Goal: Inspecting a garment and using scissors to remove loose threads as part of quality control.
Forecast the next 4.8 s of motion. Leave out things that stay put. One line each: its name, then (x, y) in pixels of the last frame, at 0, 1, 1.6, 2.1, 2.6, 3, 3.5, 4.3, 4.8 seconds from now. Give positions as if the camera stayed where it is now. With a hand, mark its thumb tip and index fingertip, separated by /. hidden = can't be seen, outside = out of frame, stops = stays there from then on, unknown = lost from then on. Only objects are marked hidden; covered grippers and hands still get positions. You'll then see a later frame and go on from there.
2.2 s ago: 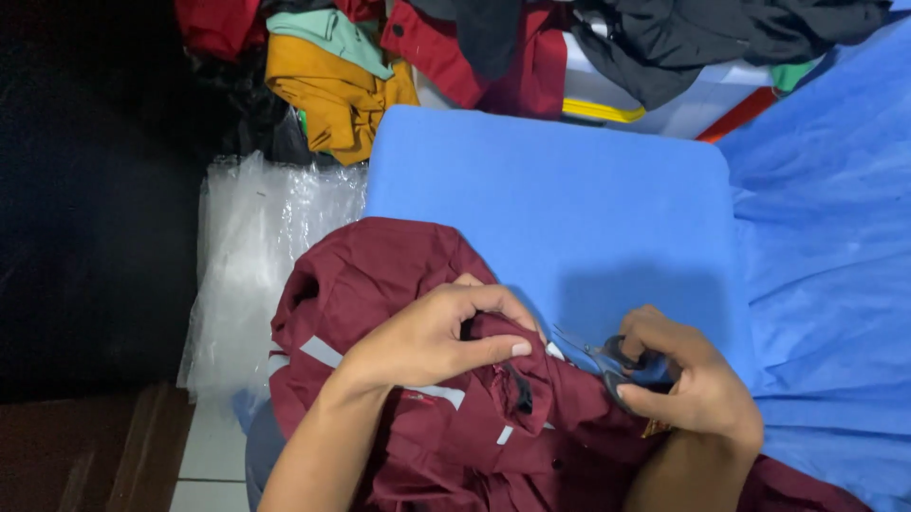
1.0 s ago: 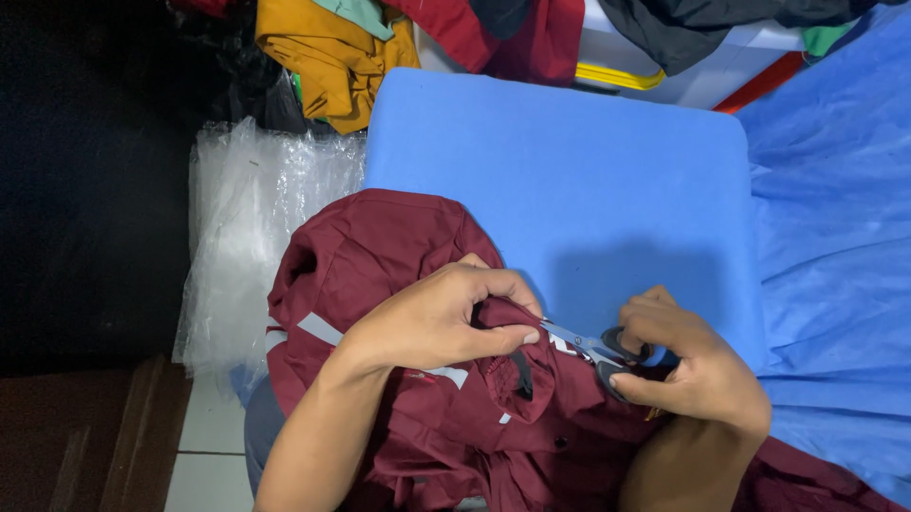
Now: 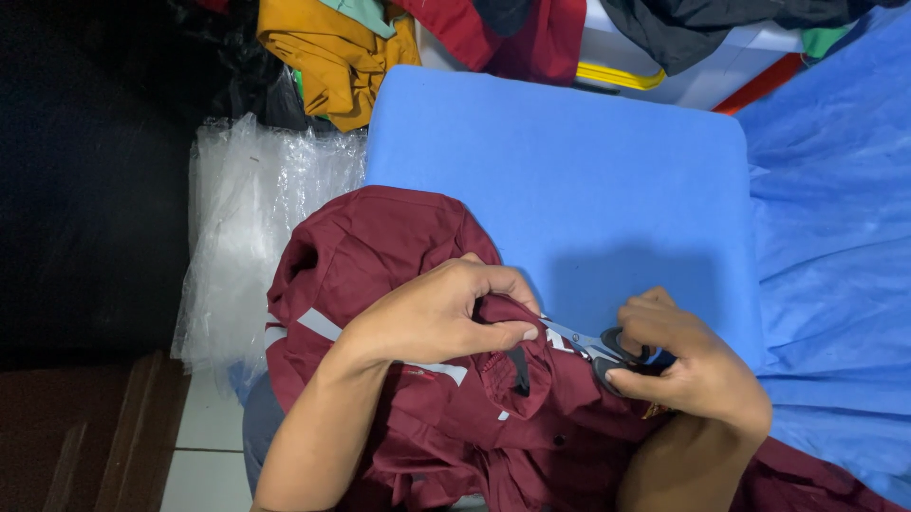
maroon work shirt: (463, 391) (464, 393) (471, 395) (492, 307) (528, 409) (493, 383) (500, 386) (511, 381) (501, 400)
small black-handled scissors: (594, 347) (592, 346) (597, 261) (572, 262) (590, 270) stops
left hand: (532, 337)/(535, 328) (531, 335)/(538, 327) (524, 312)/(544, 318) (538, 367)/(507, 384) (559, 360)/(543, 362) (521, 269)/(492, 305) (521, 293)/(501, 312) (492, 263)/(490, 214) (550, 314)/(547, 313)
right hand: (602, 369)/(647, 363) (604, 373)/(645, 362) (580, 285)/(593, 291) (613, 281)/(607, 258) (605, 343)/(618, 343) (617, 304)/(618, 306) (664, 298)/(653, 284) (609, 313)/(614, 306) (585, 322)/(589, 315)

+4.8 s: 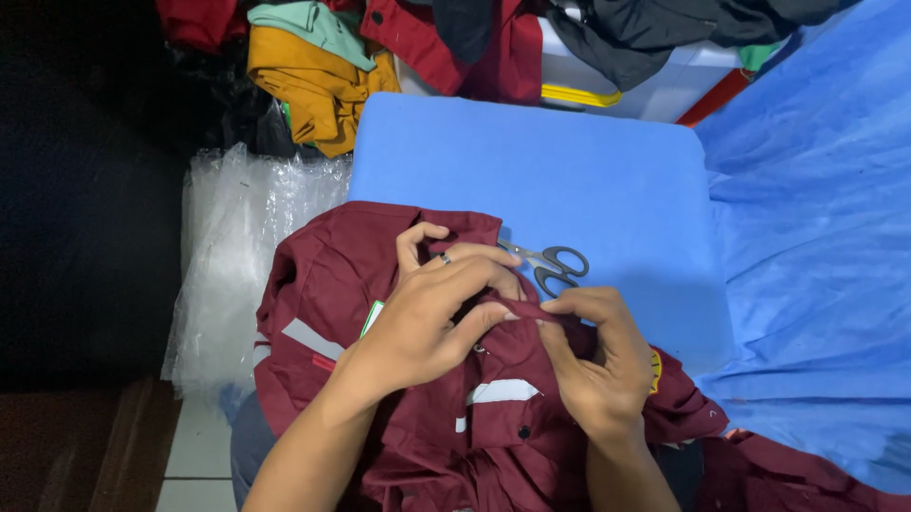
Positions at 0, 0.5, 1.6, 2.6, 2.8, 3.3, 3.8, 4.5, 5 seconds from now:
maroon work shirt: (470, 391) (467, 394) (471, 375) (462, 377) (459, 380) (453, 381) (451, 376) (449, 384) (453, 385)
left hand: (511, 306)/(509, 305) (520, 313)/(515, 308) (434, 243)/(427, 271) (483, 270)/(476, 270) (463, 258)/(467, 277) (476, 274)/(457, 288) (408, 242)/(386, 266) (437, 250)/(459, 231) (460, 276)/(459, 294)
right hand: (548, 316)/(550, 308) (540, 314)/(545, 300) (604, 335)/(613, 322) (561, 308)/(559, 305) (527, 343)/(549, 307) (549, 307)/(550, 303) (561, 300)/(569, 291) (549, 305)/(554, 297) (544, 307)/(548, 300)

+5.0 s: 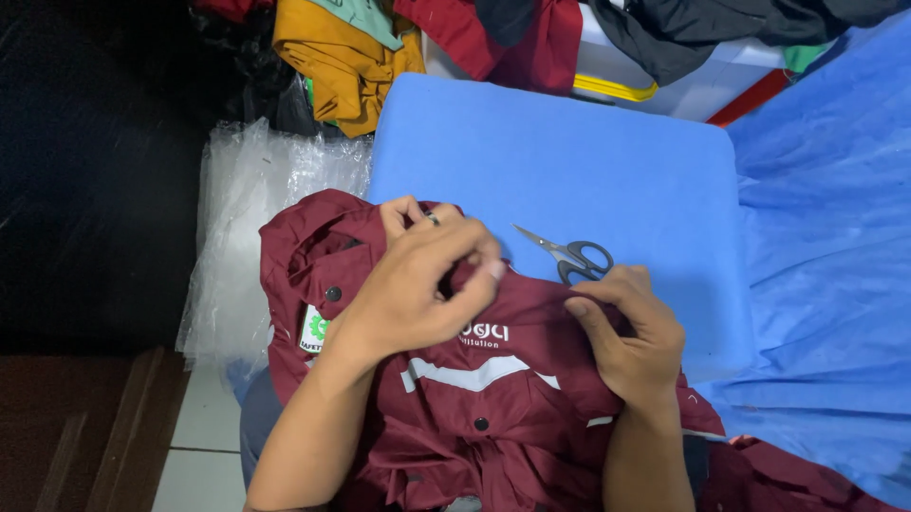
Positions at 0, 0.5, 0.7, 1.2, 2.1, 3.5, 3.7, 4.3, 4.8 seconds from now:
small black-handled scissors: (568, 256) (568, 256) (565, 260) (580, 263) (601, 323) (591, 329) (591, 329) (588, 338) (587, 341)
left hand: (493, 263)/(491, 281) (516, 287)/(501, 302) (518, 289)/(511, 297) (512, 291)/(511, 294) (520, 278)/(531, 276) (516, 263)/(519, 279) (509, 256)/(515, 280) (519, 262)/(526, 286) (517, 265)/(526, 291)
right hand: (571, 300)/(575, 293) (601, 278)/(579, 283) (576, 271)/(587, 246) (586, 285)/(601, 268) (614, 358)/(642, 341) (601, 367)/(632, 346) (600, 365)/(630, 353) (597, 372)/(631, 368) (593, 369)/(623, 372)

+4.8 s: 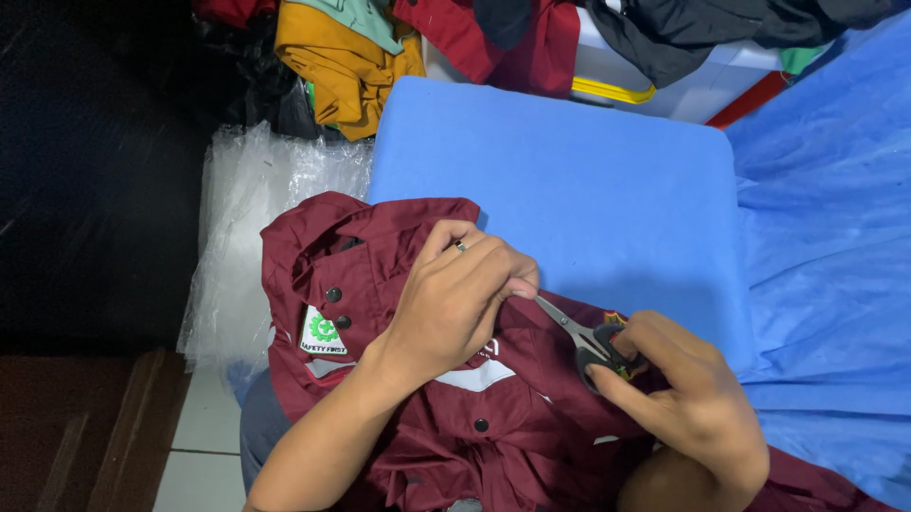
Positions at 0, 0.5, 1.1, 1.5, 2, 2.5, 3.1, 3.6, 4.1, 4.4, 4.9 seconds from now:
maroon work shirt: (477, 381) (477, 374) (471, 378) (462, 371) (472, 370) (470, 372) (484, 374) (485, 375) (485, 373) (481, 375) (478, 376)
small black-handled scissors: (588, 340) (669, 261) (594, 238) (623, 225) (602, 217) stops
left hand: (517, 263)/(526, 289) (464, 210)/(452, 239) (495, 250)/(443, 223) (417, 201)/(403, 138) (448, 224)/(388, 113) (421, 196)/(391, 143) (414, 188)/(386, 150) (407, 184)/(378, 147) (411, 181)/(332, 100) (416, 183)/(353, 118) (508, 258)/(526, 235)
right hand: (594, 369)/(624, 371) (646, 275)/(613, 294) (598, 277)/(578, 259) (625, 256)/(620, 246) (620, 264)/(607, 249) (623, 298)/(624, 302) (623, 280)/(612, 298) (627, 275)/(614, 293) (565, 311)/(591, 292) (586, 292)/(602, 288) (588, 298)/(598, 294)

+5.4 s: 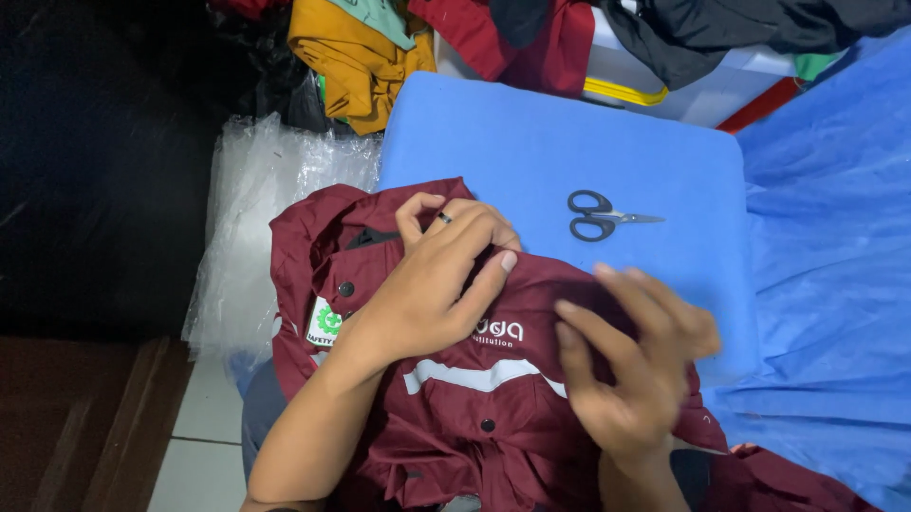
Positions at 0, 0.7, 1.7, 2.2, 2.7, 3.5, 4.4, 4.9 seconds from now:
left hand: (506, 254)/(510, 261) (527, 278)/(530, 278) (529, 281)/(531, 292) (525, 277)/(521, 295) (522, 280)/(509, 286) (555, 298)/(556, 289) (554, 299)/(549, 297) (552, 303)/(550, 302)
right hand: (566, 317)/(565, 309) (556, 303)/(567, 293) (560, 298)/(558, 308) (555, 299)/(554, 310) (558, 304)/(565, 305) (561, 301)/(565, 300) stops

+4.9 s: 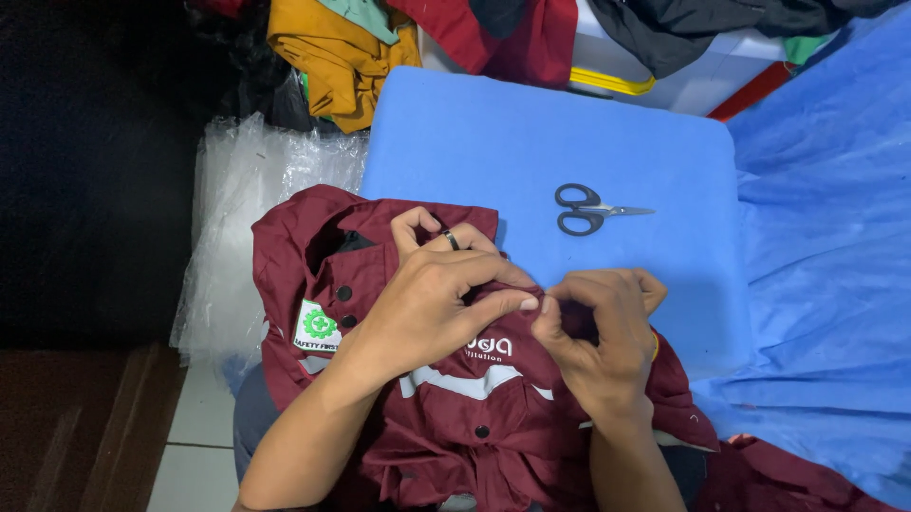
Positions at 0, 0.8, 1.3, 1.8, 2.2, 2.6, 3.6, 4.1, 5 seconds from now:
small black-handled scissors: (595, 210) (595, 210) (578, 253) (580, 259) (595, 257) (590, 307) (584, 305) (582, 303) (599, 302)
left hand: (535, 301)/(532, 300) (531, 289)/(516, 292) (517, 291)/(516, 280) (522, 283)/(531, 278) (522, 275)/(528, 269) (522, 284)/(522, 277) (518, 280)/(525, 269) stops
right hand: (546, 292)/(556, 298) (604, 245)/(596, 232) (567, 262)/(608, 287) (580, 291)/(596, 270) (596, 284)/(618, 272) (600, 335)/(622, 314) (595, 334)/(617, 316) (593, 333)/(611, 315) (608, 329)/(632, 319)

